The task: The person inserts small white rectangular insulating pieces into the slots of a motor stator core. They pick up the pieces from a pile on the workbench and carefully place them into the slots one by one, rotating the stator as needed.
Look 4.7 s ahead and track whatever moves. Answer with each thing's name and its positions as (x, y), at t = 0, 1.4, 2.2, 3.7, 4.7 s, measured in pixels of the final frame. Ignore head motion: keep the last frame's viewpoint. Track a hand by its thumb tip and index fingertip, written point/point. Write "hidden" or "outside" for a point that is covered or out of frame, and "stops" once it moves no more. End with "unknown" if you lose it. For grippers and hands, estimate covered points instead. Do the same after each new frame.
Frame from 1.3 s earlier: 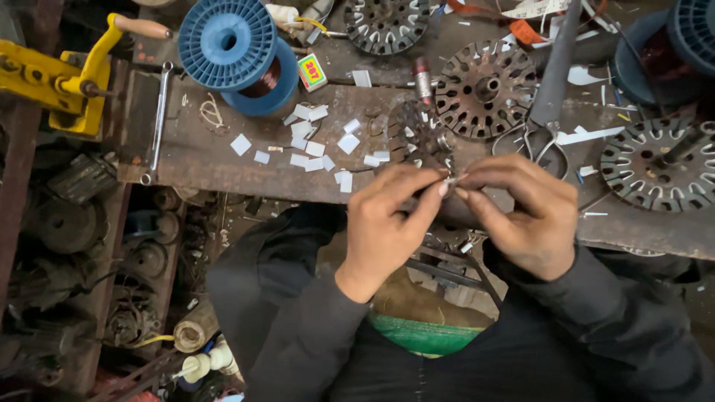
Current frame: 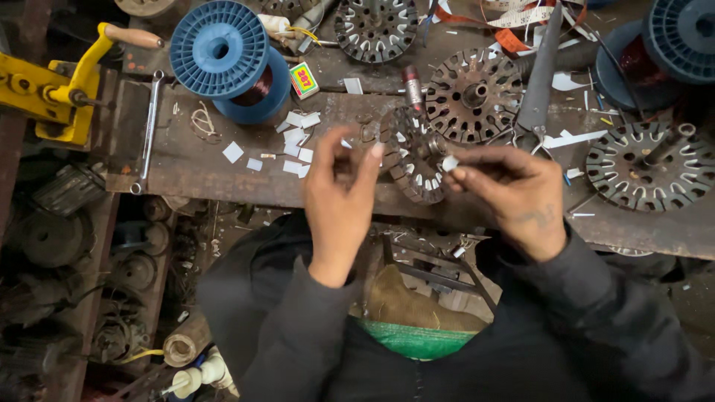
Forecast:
slotted stator core with white inserts: (416, 154) (419, 194) (420, 190) (426, 191) (428, 183)
small white insulating piece: (449, 163) (436, 183) (422, 201) hidden (428, 196)
left hand: (383, 156)/(365, 137) (415, 223)/(401, 174) (414, 207)/(409, 193) (411, 196)/(403, 181) (422, 198)/(421, 187)
right hand: (463, 175)/(460, 156) (434, 200)/(443, 187) (437, 208)/(443, 187) (430, 197)/(433, 182) (438, 202)/(441, 184)

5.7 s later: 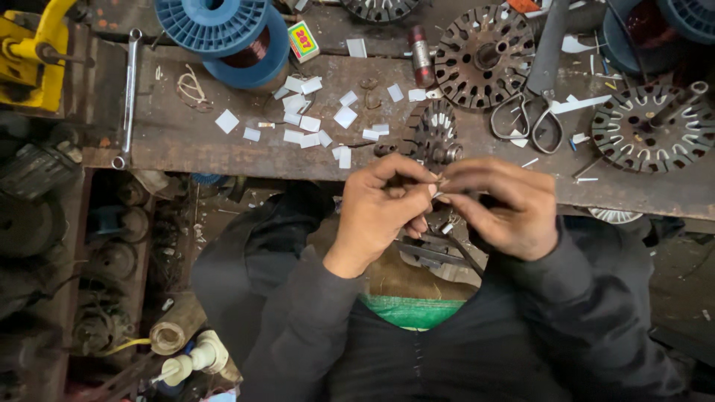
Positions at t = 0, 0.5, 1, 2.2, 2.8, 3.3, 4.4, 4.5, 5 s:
slotted stator core with white inserts: (432, 145) (430, 152) (430, 153) (426, 149) (487, 141) (477, 142) (421, 145) stops
small white insulating piece: (435, 190) (423, 146) hidden hidden hidden hidden hidden hidden hidden
left hand: (429, 188)/(431, 181) (407, 155)/(399, 138) (412, 156)/(408, 141) (411, 151)/(410, 127) (482, 154)/(485, 134) (468, 146)/(465, 130) (396, 146)/(405, 146) (399, 145)/(406, 145) (407, 155)/(399, 137)
right hand: (447, 195)/(449, 173) (435, 154)/(438, 140) (431, 153)/(435, 136) (442, 163)/(441, 138) (499, 172)/(518, 134) (475, 176)/(500, 136) (403, 177)/(427, 124) (402, 178)/(428, 127) (433, 156)/(448, 135)

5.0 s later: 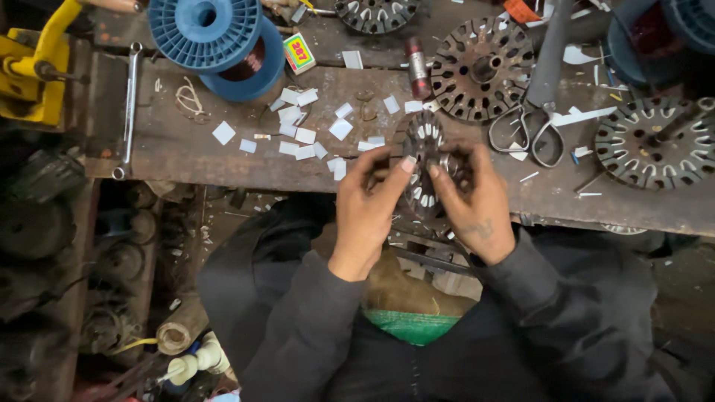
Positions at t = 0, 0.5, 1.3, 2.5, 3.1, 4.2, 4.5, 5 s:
slotted stator core with white inserts: (422, 164) (422, 141) (423, 136) (424, 146) (424, 146) (421, 144) (426, 146) (431, 149)
small white insulating piece: (305, 152) (305, 152) hidden (443, 223) (442, 210) hidden hidden hidden
left hand: (407, 170)/(400, 152) (423, 146)/(401, 131) (280, 136)/(258, 121) (434, 216)/(441, 203) (430, 208)/(435, 194) (392, 163)/(389, 148) stops
right hand: (434, 170)/(448, 150) (438, 159)/(449, 129) (445, 162)/(464, 122) (442, 235)/(455, 211) (449, 215)/(456, 191) (418, 165)/(426, 141) (425, 163)/(423, 144) (425, 157)/(427, 146)

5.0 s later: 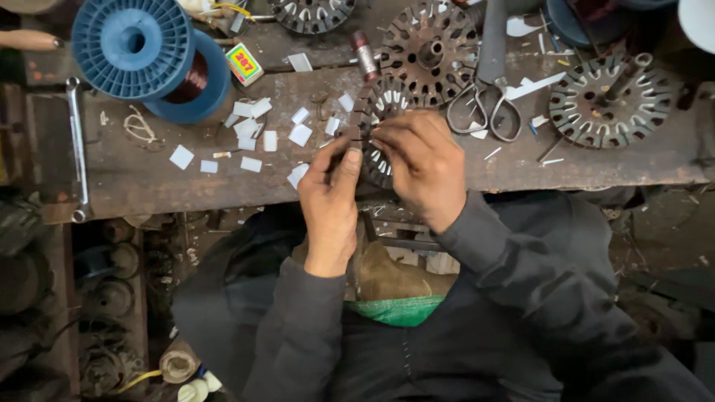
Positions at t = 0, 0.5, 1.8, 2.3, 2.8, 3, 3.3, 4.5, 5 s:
slotted stator core with white inserts: (381, 134) (402, 124) (433, 128) (435, 131) (427, 131) (428, 132) (424, 138) (381, 153) (411, 127)
left hand: (352, 156)/(349, 141) (395, 165)/(395, 140) (407, 136)/(417, 74) (420, 145)/(422, 76) (424, 140)/(417, 76) (424, 141)/(416, 84) (421, 149)/(419, 87) (350, 164)/(367, 100) (355, 135)/(359, 77)
right hand: (379, 143)/(376, 132) (420, 157)/(428, 128) (437, 154)/(451, 121) (441, 158)/(453, 124) (433, 158)/(447, 126) (432, 158)/(448, 126) (426, 164)/(443, 136) (381, 196)/(394, 155) (450, 138)/(449, 108)

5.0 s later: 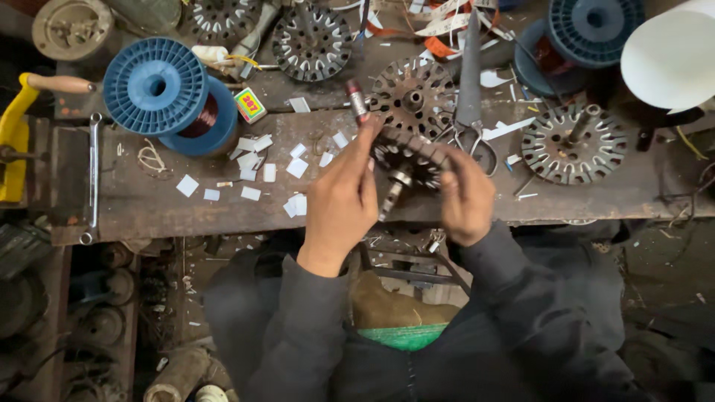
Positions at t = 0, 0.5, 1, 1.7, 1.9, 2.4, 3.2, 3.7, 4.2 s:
slotted stator core with white inserts: (410, 160) (499, 106) (515, 92) (508, 87) (495, 96) (491, 111) stops
rusty stator core with empty slots: (412, 100) (426, 88) (423, 136) (404, 166) (397, 164) (381, 182) stops
small white insulating piece: (250, 193) (250, 193) (250, 193) (250, 193) (250, 193) (250, 193) (326, 222) (386, 244) (449, 242)
left hand: (362, 165)/(368, 118) (441, 91)/(436, 63) (437, 112)/(411, 119) (424, 144)/(396, 145) (412, 141)/(384, 134) (248, 192)/(233, 179) (275, 188)/(254, 175) (376, 255)/(360, 235) (469, 243)/(470, 222)
right hand: (445, 171)/(444, 146) (557, 119)/(546, 105) (546, 120)/(545, 102) (521, 114)/(536, 97) (500, 139)/(524, 114) (429, 156)/(427, 145) (420, 157)/(412, 149) (412, 225)/(397, 216) (459, 231)/(455, 220)

